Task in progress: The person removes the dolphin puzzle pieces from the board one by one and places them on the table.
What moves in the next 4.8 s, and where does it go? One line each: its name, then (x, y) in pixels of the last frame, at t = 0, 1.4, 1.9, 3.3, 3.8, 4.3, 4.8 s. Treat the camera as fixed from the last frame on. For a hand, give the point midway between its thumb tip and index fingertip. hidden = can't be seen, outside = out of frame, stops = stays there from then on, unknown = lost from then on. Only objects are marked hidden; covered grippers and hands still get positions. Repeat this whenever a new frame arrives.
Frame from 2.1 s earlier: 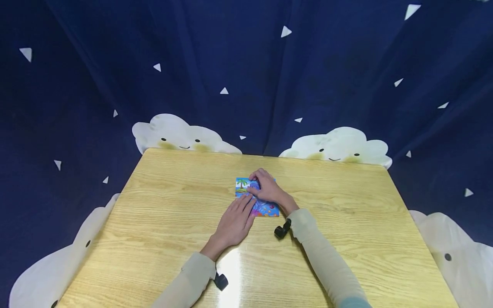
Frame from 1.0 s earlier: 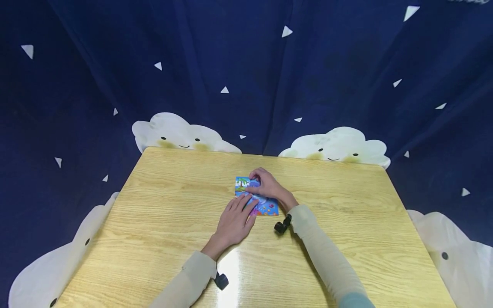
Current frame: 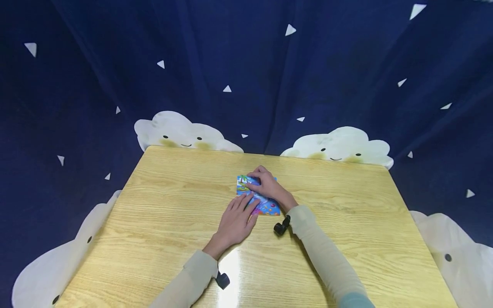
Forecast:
palm tree puzzle piece: (243, 180) (246, 180) (249, 179) (290, 176) stops
right hand: (248, 180) (252, 182) (255, 180) (294, 178) stops

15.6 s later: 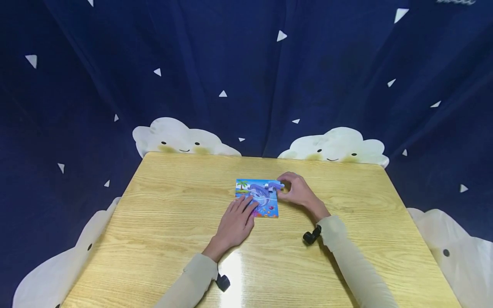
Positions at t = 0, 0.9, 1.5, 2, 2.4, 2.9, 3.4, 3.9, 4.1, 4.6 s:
dolphin head puzzle piece: (275, 185) (304, 179) stops
right hand: (279, 186) (308, 180) (311, 179) (311, 179) (310, 178) (293, 186) (275, 189) (274, 189) stops

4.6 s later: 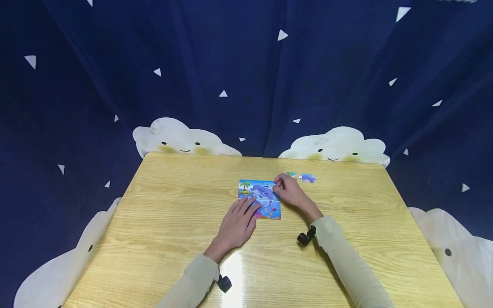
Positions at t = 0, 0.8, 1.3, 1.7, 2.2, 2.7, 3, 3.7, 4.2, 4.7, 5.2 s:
sky and dolphin back puzzle piece: (270, 187) (272, 188) (271, 189) (271, 190) (271, 190) (272, 192) (273, 192) (276, 188) (289, 185) (306, 182) (322, 180)
right hand: (276, 185) (272, 191) (268, 193) (268, 191) (267, 192) (269, 193) (272, 193) (281, 189) (294, 186) (311, 183) (328, 181)

